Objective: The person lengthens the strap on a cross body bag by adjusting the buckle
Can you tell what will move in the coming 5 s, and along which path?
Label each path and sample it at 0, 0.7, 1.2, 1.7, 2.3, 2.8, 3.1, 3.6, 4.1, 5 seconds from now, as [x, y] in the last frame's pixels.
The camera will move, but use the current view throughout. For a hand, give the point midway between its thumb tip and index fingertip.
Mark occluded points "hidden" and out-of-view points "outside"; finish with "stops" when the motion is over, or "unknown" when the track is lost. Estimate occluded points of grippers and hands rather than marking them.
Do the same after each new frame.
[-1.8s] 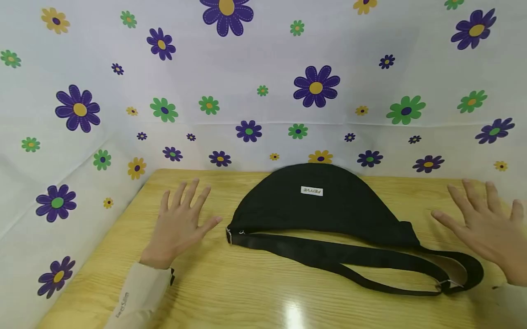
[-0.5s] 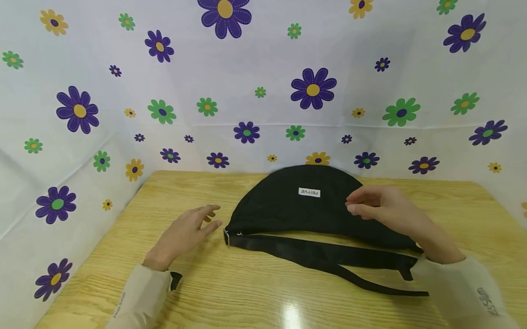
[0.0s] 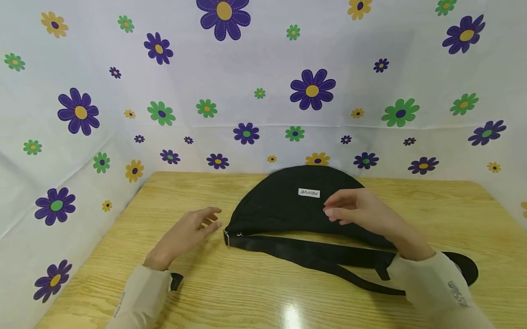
left hand: [224, 215] [222, 220] [224, 224] [222, 227] [227, 231] [230, 228] [232, 224] [236, 221] [237, 223] [243, 221]
right hand: [325, 209] [298, 217] [283, 224] [273, 231] [266, 236] [259, 237] [256, 237] [258, 232] [258, 227] [258, 225]

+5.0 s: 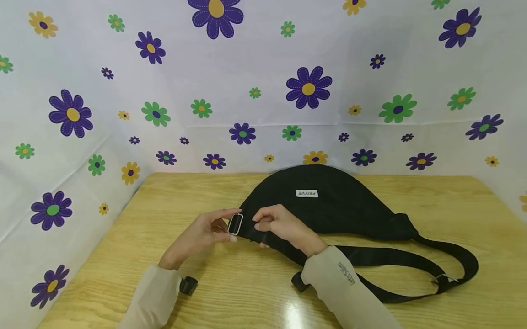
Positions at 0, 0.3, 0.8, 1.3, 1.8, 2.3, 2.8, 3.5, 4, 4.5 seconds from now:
right hand: [256, 225] [252, 224] [248, 223] [248, 220] [249, 219] [256, 226] [261, 230] [253, 225] [272, 231] [268, 229]

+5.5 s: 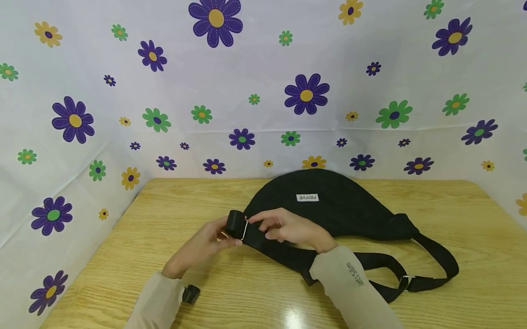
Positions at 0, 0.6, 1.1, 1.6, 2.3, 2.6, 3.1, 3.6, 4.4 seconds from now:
right hand: [259, 226] [271, 234] [260, 230] [254, 224] [250, 220] [247, 221] [245, 223] [243, 224] [254, 220]

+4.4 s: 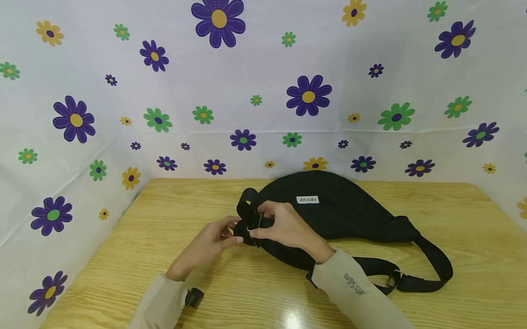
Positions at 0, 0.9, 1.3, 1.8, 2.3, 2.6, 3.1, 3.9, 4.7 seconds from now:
left hand: [245, 227] [244, 227] [245, 227] [244, 227] [244, 228] [244, 227] [243, 226] [243, 230] [289, 215]
right hand: [255, 221] [279, 222] [286, 225] [294, 225] [302, 228] [309, 228] [323, 226] [329, 233] [326, 231]

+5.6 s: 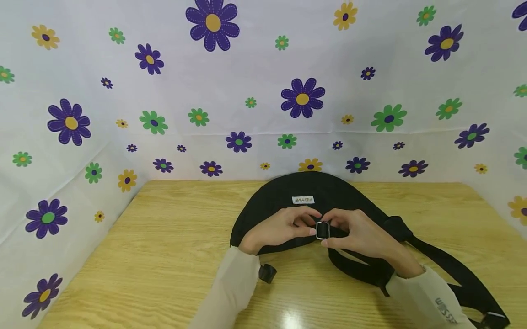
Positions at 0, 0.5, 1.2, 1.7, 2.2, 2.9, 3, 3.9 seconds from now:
right hand: [321, 230] [327, 231] [333, 227] [337, 231] [335, 234] [328, 226] [327, 226] [332, 235]

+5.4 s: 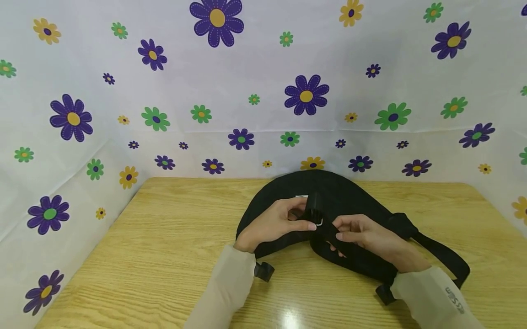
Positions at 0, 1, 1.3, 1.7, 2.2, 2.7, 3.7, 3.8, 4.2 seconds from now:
left hand: [317, 214] [320, 214] [318, 212] [319, 212] [325, 220] [320, 213] [325, 216] [324, 215] [328, 222]
right hand: [332, 234] [334, 231] [337, 230] [337, 227] [334, 227] [336, 228] [332, 210] [330, 211] [326, 210]

